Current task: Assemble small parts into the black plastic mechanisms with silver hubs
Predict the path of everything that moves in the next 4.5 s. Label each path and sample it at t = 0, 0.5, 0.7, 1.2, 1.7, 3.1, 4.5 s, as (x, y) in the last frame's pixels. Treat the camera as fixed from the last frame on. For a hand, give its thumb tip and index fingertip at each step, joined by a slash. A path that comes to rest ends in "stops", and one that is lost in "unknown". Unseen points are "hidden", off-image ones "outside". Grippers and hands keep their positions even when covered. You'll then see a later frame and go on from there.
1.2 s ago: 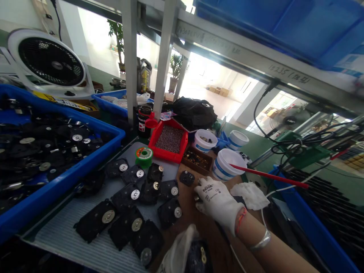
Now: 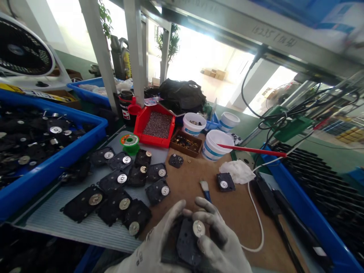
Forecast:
black plastic mechanism with silver hub: (190, 241) (195, 251) (198, 253) (196, 260) (200, 259) (190, 225) (193, 234)
left hand: outside/(183, 206) outside/(188, 218) outside/(191, 218) outside/(197, 223) outside/(193, 221) (191, 233)/(188, 200) (194, 254)/(187, 204)
right hand: (197, 238)/(191, 219) (207, 251)/(204, 233) (210, 267)/(206, 230) (208, 258)/(205, 258) (219, 262)/(211, 236) (227, 170)/(227, 167) (243, 195)/(240, 184)

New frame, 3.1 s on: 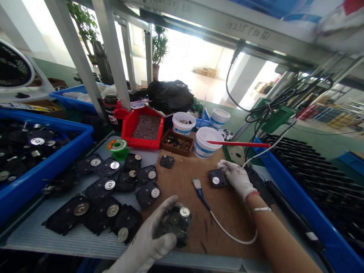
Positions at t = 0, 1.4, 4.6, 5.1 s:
black plastic mechanism with silver hub: (177, 224) (182, 233) (169, 267) outside
left hand: (177, 233)/(177, 200) (182, 254)/(178, 204) (168, 270)/(176, 241) outside/(175, 251)
right hand: (219, 166)/(220, 163) (232, 190)/(231, 179) unknown

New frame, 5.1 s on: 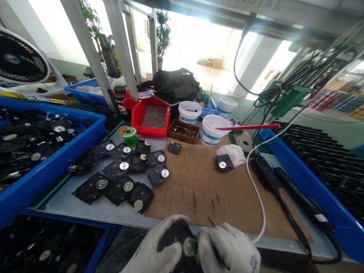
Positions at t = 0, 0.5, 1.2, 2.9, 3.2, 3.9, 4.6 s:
black plastic mechanism with silver hub: (180, 245) (178, 248) (174, 257) hidden hidden (183, 213) (183, 214)
white cable with blue-taped connector: hidden (204, 242) (193, 244) (177, 250) hidden hidden (197, 210)
left hand: (183, 241)/(185, 220) (183, 246)/(187, 221) (178, 269)/(187, 234) unknown

